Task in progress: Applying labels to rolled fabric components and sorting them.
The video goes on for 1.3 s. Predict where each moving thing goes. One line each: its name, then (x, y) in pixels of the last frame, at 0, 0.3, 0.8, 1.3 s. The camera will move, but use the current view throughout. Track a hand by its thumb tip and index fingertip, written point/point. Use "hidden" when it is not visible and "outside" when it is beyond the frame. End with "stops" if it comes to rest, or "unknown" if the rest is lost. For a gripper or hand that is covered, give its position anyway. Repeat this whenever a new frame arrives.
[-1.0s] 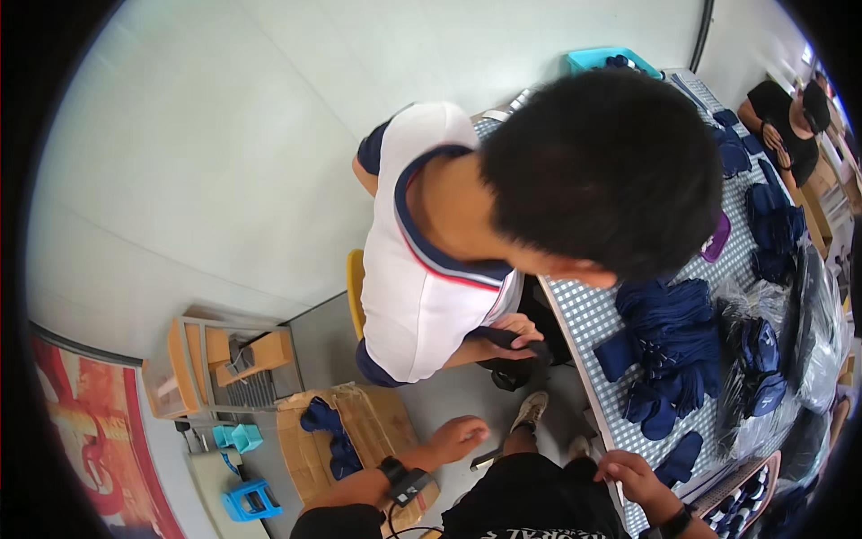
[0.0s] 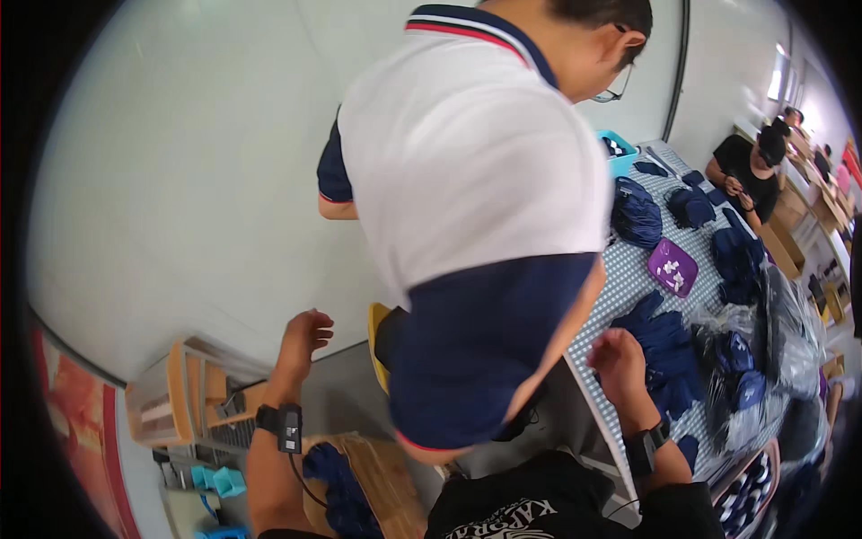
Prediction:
left hand: (309, 313)/(325, 323) (357, 281)/(369, 284) (442, 259)/(451, 255) (439, 303)/(456, 303)
right hand: (613, 339)/(605, 339) (560, 403)/(554, 403) (557, 421)/(557, 416) (487, 450)/(504, 445)

